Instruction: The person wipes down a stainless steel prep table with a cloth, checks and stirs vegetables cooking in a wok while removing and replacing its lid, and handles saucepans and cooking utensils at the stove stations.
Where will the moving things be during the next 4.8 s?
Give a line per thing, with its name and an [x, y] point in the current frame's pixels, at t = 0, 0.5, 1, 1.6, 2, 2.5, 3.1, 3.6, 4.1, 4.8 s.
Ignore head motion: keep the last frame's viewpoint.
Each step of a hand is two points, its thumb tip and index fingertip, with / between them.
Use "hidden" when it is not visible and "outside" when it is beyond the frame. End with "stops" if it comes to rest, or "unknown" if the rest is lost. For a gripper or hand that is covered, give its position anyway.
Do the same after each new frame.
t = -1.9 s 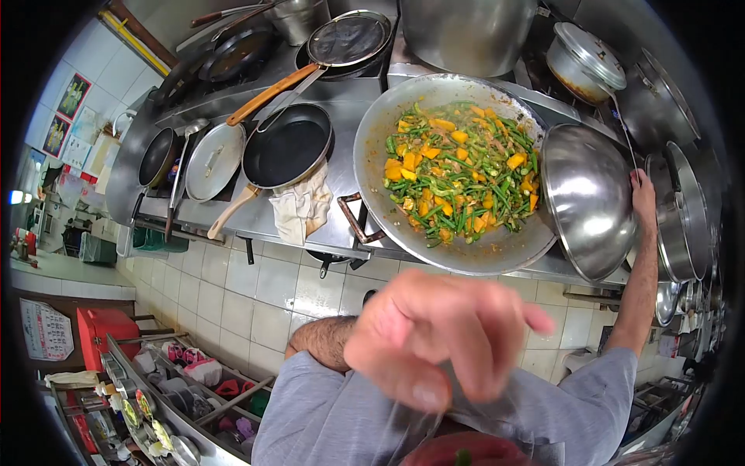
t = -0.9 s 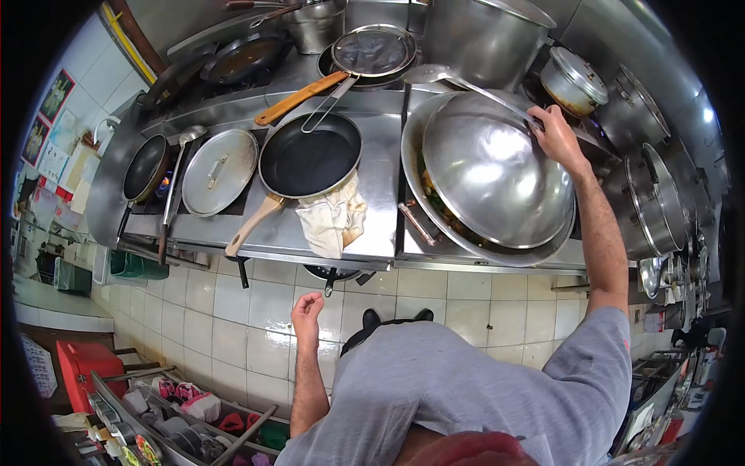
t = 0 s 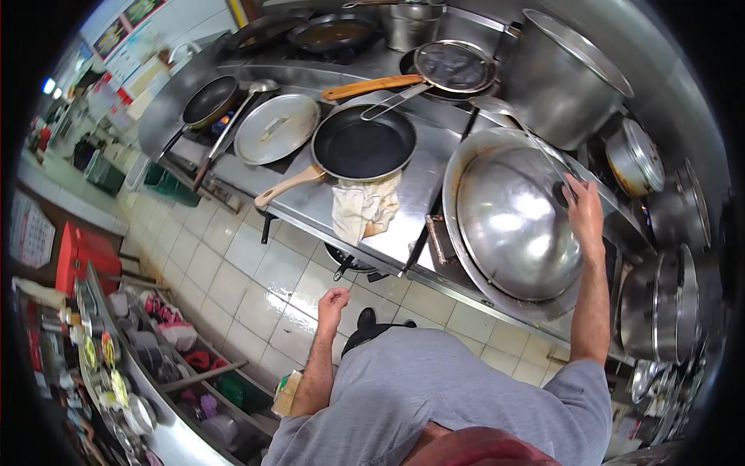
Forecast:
long steel serving spoon: [530, 136] [401, 218] [371, 181] [354, 161] hidden hidden hidden hidden hidden hidden
beige wiping cloth: hidden hidden hidden outside outside outside outside outside outside [182, 424]
steel bowl of white liquid: hidden [141, 413] [141, 413] [141, 413] [141, 413] [141, 413] [141, 413] [141, 413] [146, 428] [154, 444]
left hand: [347, 295]/[347, 291] [306, 345]/[308, 344] [251, 351]/[253, 352] [258, 383]/[262, 386] [227, 362]/[230, 363] [210, 399]/[210, 400] [164, 436]/[168, 439] outside outside [166, 421]/[164, 426]
right hand: [568, 192]/[570, 176] [424, 276]/[418, 267] [376, 227]/[388, 217] [357, 164]/[365, 149] [162, 187]/[161, 179] [166, 272]/[162, 271] [149, 332]/[147, 331] [136, 401]/[142, 398] [145, 418]/[147, 414] [143, 405]/[148, 406]

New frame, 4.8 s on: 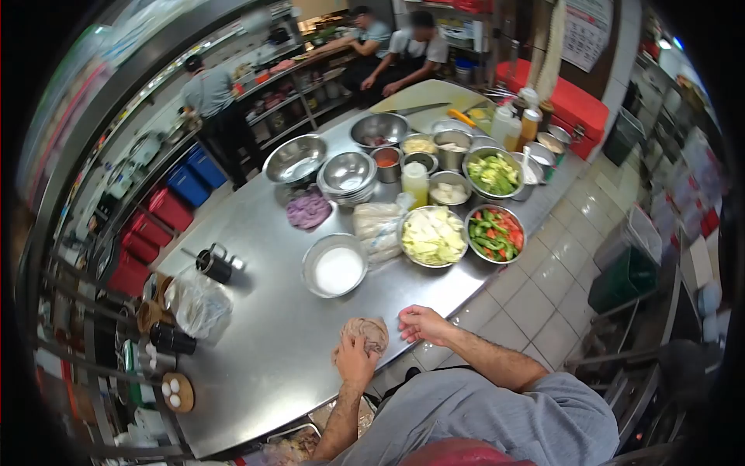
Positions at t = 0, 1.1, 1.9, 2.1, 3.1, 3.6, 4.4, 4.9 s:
beige wiping cloth: [363, 339] [569, 259] [540, 211] [562, 188] [490, 315] [404, 305] [352, 328] [353, 327]
left hand: [371, 353]/[364, 340] [526, 272]/[525, 271] [518, 257]/[516, 257] [524, 261]/[521, 262] [498, 406]/[494, 411] [473, 463]/[473, 464] [385, 429]/[383, 433] [377, 441]/[374, 446]
right hand: [403, 316]/[400, 317] [583, 246]/[574, 245] [547, 209]/[546, 197] [564, 188]/[563, 180] [507, 313]/[494, 316] [419, 336]/[403, 309] [368, 356]/[348, 332] [362, 354]/[347, 333]

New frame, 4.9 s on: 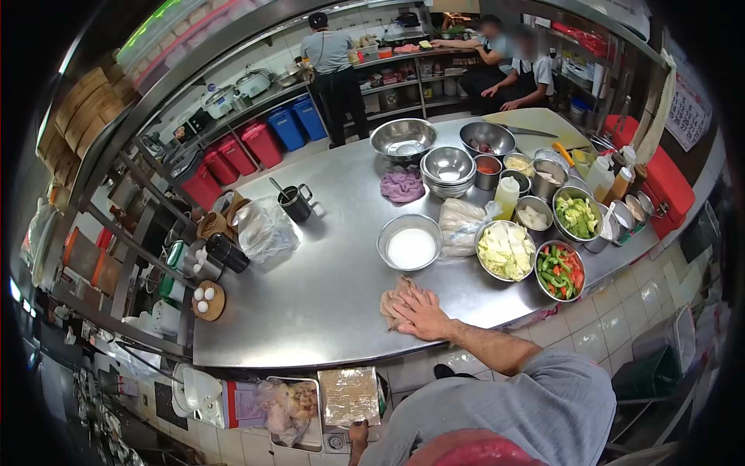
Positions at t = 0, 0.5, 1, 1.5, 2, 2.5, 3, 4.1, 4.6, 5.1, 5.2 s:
beige wiping cloth: [403, 304] [403, 303] [406, 304] [403, 302] [387, 311] [368, 315] [367, 314] [365, 310] [371, 314] [339, 301] [334, 271]
left hand: [368, 420]/[363, 423] [355, 398]/[356, 400] [377, 348]/[373, 345] [420, 324]/[412, 298] [398, 334]/[392, 310] [345, 353]/[330, 341] [361, 446]/[355, 443] [367, 421]/[363, 423] [352, 419]/[347, 419] [351, 434]/[348, 437] [347, 425]/[344, 428]
right hand: [402, 330]/[397, 305] [399, 329]/[396, 305] [399, 329]/[396, 305] [410, 308]/[404, 296] [398, 324]/[391, 304] [373, 335]/[363, 317] [371, 334]/[362, 315] [369, 330]/[360, 309] [373, 336]/[366, 314] [333, 323]/[323, 311] [324, 286]/[319, 274]

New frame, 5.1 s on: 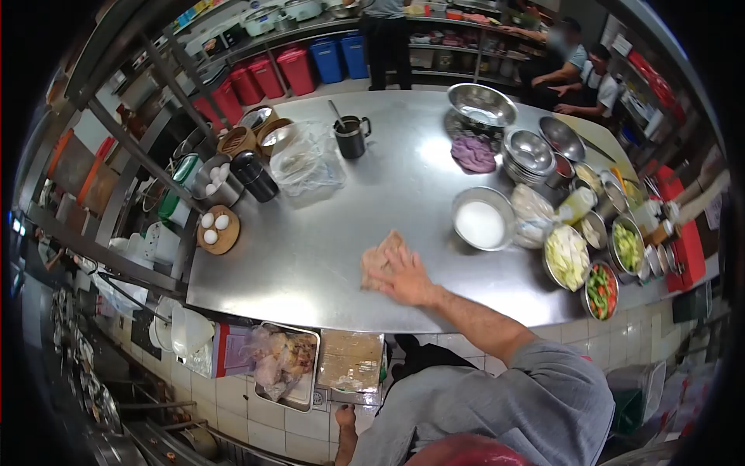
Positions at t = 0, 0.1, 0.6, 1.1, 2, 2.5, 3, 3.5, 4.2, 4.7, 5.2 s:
beige wiping cloth: [385, 261] [384, 225] [402, 143] [296, 281] [481, 279] [476, 288] stops
left hand: [354, 403]/[348, 405] [353, 394]/[348, 396] [351, 392]/[346, 395] [343, 392]/[338, 394] [365, 424]/[359, 423] [434, 413]/[424, 413] [445, 416]/[437, 417] [453, 425]/[446, 428] [448, 418]/[440, 419] [450, 408]/[440, 408] [452, 409]/[442, 410]
right hand: [384, 289]/[374, 272] [379, 242]/[373, 226] [380, 148]/[388, 142] [296, 298]/[285, 287] [489, 308]/[480, 296] [640, 193]/[654, 178] unknown

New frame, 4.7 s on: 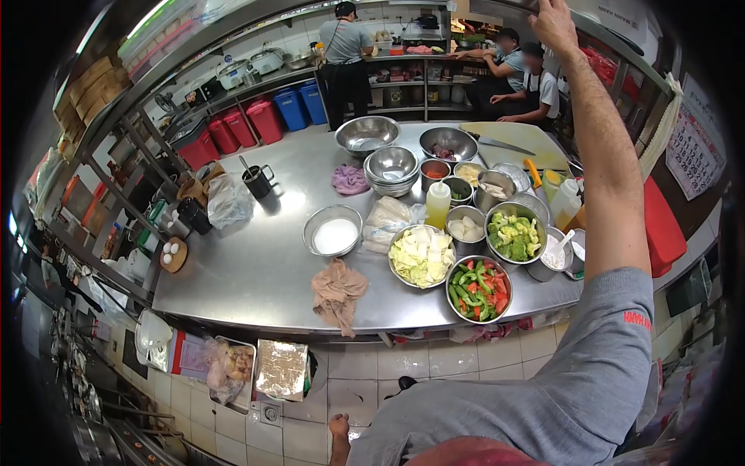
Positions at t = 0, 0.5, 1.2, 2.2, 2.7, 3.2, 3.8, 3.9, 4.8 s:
beige wiping cloth: [338, 294] [338, 294] [338, 294] [338, 294] [338, 294] [338, 294] [347, 286] [356, 287] [360, 296]
left hand: [347, 414]/[341, 414] [348, 414]/[342, 416] [347, 401]/[341, 401] [346, 409]/[344, 413] [344, 410]/[342, 412] [327, 365]/[326, 367] [363, 286]/[349, 280] [374, 286]/[359, 280] outside
right hand: [541, 17]/outside [547, 15]/outside [545, 21]/outside [544, 24]/[535, 0] [547, 25]/outside [538, 26]/outside [535, 7]/outside [536, 7]/outside outside

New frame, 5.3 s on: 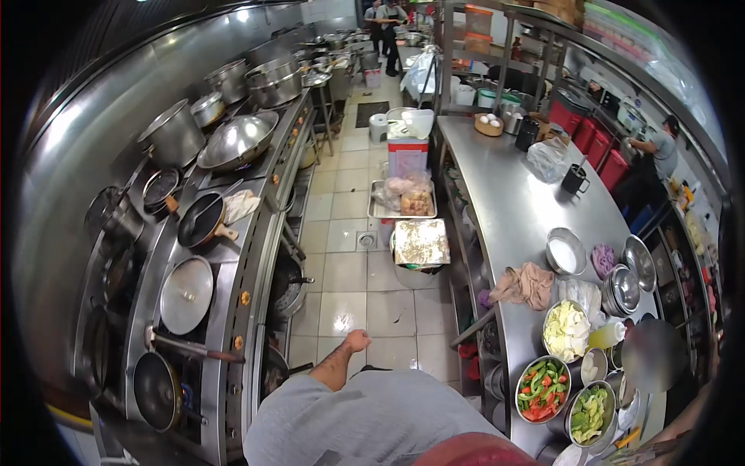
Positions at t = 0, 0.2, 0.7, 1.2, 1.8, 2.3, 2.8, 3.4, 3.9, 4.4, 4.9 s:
left hand: [371, 341]/[365, 337] [381, 305]/[380, 298] unknown

